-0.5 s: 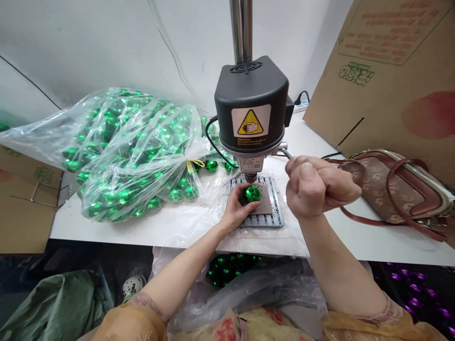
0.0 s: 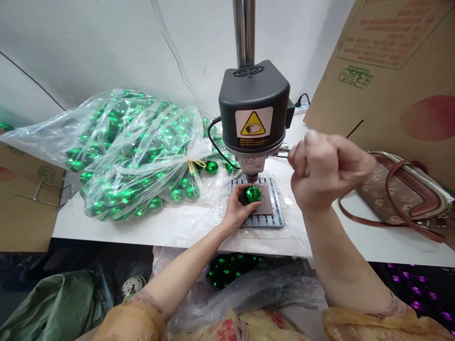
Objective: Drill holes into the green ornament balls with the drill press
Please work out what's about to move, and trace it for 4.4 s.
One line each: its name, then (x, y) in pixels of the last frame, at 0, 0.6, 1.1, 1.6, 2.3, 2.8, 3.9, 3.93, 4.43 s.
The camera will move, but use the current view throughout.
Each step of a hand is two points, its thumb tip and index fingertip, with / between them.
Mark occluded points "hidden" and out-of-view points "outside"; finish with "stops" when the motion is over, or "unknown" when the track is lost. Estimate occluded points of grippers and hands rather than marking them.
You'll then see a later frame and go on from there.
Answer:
green ornament ball: (212, 168) (212, 168) (211, 172) (242, 191) (255, 194) (254, 193) (250, 210) (249, 221) hidden
left hand: (262, 201)/(251, 186) (239, 258)/(240, 246) (220, 176)/(218, 166) (245, 194)/(239, 184) (260, 201)/(251, 186) (260, 202)/(251, 187) (257, 219)/(247, 205) (257, 228)/(248, 213) (224, 175)/(225, 173)
right hand: (307, 138)/(313, 175) (313, 108)/(313, 153) (314, 114)/(312, 157) (315, 112)/(316, 156) (315, 116)/(316, 157) (309, 149)/(319, 183) (310, 110)/(316, 153) (311, 108)/(316, 152) (312, 114)/(312, 156)

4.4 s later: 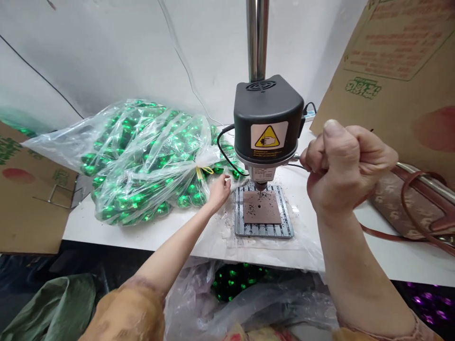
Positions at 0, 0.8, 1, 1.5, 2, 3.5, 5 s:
drill press feed lever: (297, 158) (299, 159) (300, 160) (302, 159) (302, 160) (300, 168) (296, 156)
green ornament ball: (238, 173) (244, 192) (250, 194) (259, 199) (262, 202) (261, 203) hidden
left hand: (231, 181)/(232, 179) (242, 192)/(237, 182) (251, 197)/(245, 185) (260, 204)/(254, 189) (269, 210)/(259, 194) (268, 210)/(258, 195) unknown
right hand: (328, 126)/(328, 167) (330, 128)/(330, 170) (332, 126)/(332, 169) (331, 129)/(333, 169) (330, 139)/(333, 181) (306, 193)/(322, 213) (328, 114)/(325, 157)

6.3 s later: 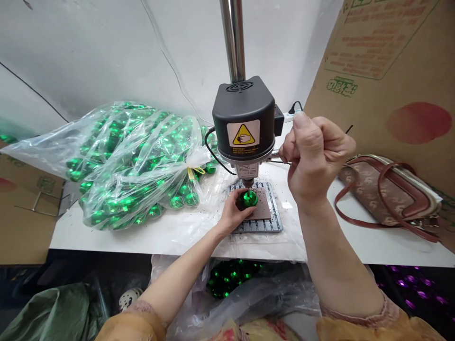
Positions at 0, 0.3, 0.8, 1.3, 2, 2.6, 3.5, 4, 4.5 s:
green ornament ball: (210, 168) (210, 168) (210, 168) (210, 168) (210, 168) (210, 168) (229, 193) (246, 197) (250, 199)
left hand: (255, 207)/(248, 190) (256, 208)/(249, 190) (257, 209)/(249, 191) (258, 208)/(249, 192) (255, 211)/(245, 196) (219, 192)/(220, 190) (229, 193)/(227, 183) (250, 202)/(243, 189) (256, 207)/(248, 191)
right hand: (300, 120)/(301, 156) (297, 125)/(302, 164) (295, 158)/(308, 188) (290, 174)/(306, 196) (293, 127)/(299, 165) (298, 124)/(296, 162) (300, 125)/(299, 164) (299, 125)/(300, 164) (297, 139)/(308, 174)

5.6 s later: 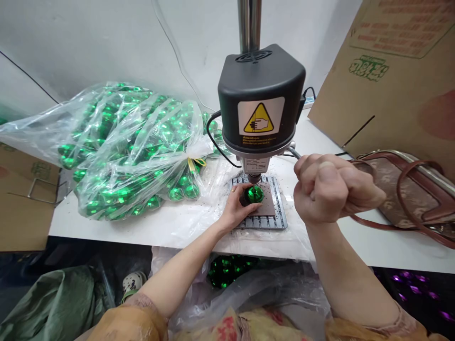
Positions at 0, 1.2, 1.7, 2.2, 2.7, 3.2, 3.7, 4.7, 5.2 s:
green ornament ball: hidden hidden hidden (236, 187) (243, 191) (251, 193) (255, 194) (255, 194) (247, 236)
left hand: (261, 203)/(252, 186) (235, 248)/(236, 235) (217, 164)/(210, 166) (231, 179)/(234, 174) (246, 194)/(241, 181) (257, 200)/(251, 183) (261, 202)/(254, 184) (261, 202)/(254, 185) (258, 249)/(251, 228)
right hand: (318, 167)/(334, 195) (339, 101)/(326, 152) (340, 105)/(329, 158) (344, 104)/(329, 158) (344, 106)/(331, 159) (347, 107)/(329, 160) (338, 132)/(338, 178) (307, 182)/(321, 203) (339, 112)/(331, 164)

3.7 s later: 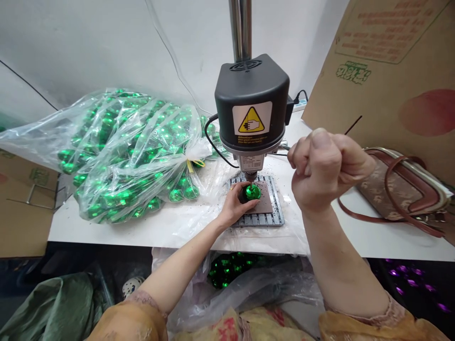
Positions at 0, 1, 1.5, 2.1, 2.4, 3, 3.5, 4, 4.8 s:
green ornament ball: (252, 192) (252, 193) (246, 233) hidden hidden hidden hidden hidden hidden
green ornament ball: hidden hidden hidden hidden (207, 168) (239, 187) (247, 191) (252, 193) (252, 193)
left hand: (259, 200)/(252, 183) (259, 200)/(251, 184) (256, 245)/(250, 225) (217, 161)/(212, 161) (213, 170)/(213, 163) (243, 190)/(238, 179) (254, 198)/(247, 182) (259, 201)/(251, 183) (260, 202)/(252, 183)
right hand: (317, 131)/(322, 171) (297, 176)/(311, 196) (317, 113)/(315, 159) (316, 118)/(317, 162) (316, 121)/(318, 164) (317, 121)/(317, 165) (321, 122)/(319, 165) (320, 121)/(319, 164) (314, 136)/(319, 175)

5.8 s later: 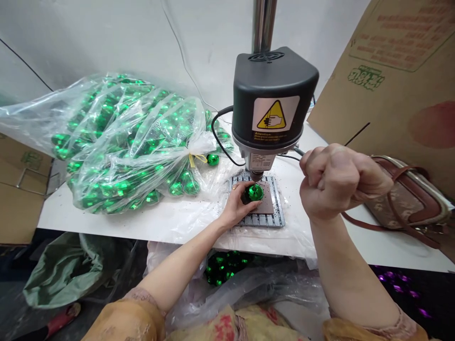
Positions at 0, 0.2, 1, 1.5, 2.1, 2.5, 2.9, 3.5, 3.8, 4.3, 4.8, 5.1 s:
drill press feed lever: (299, 152) (299, 153) (300, 144) (298, 144) (301, 144) (303, 148) (304, 147) (305, 143) (304, 143) (304, 145) (302, 145) (299, 147)
green ornament ball: (255, 193) (255, 193) (246, 199) hidden hidden hidden hidden hidden hidden hidden hidden hidden
green ornament ball: (213, 159) (213, 159) (213, 159) (213, 159) (225, 175) (244, 190) (252, 193) (236, 188) (237, 189) (248, 189) (254, 193) (254, 192)
left hand: (262, 201)/(255, 183) (262, 200)/(255, 183) (255, 204)/(243, 191) (216, 184)/(219, 179) (224, 171)/(224, 166) (248, 193)/(243, 179) (258, 201)/(254, 185) (233, 183)/(233, 178) (235, 184)/(234, 178) (250, 193)/(245, 180) (261, 199)/(254, 182) (261, 200)/(253, 183)
right hand: (332, 153)/(337, 187) (319, 164)/(334, 192) (346, 92)/(337, 144) (349, 97)/(332, 148) (353, 101)/(333, 153) (352, 101)/(340, 153) (352, 99)/(338, 153) (351, 102)/(332, 155) (352, 101)/(331, 155) (354, 102)/(333, 155) stops

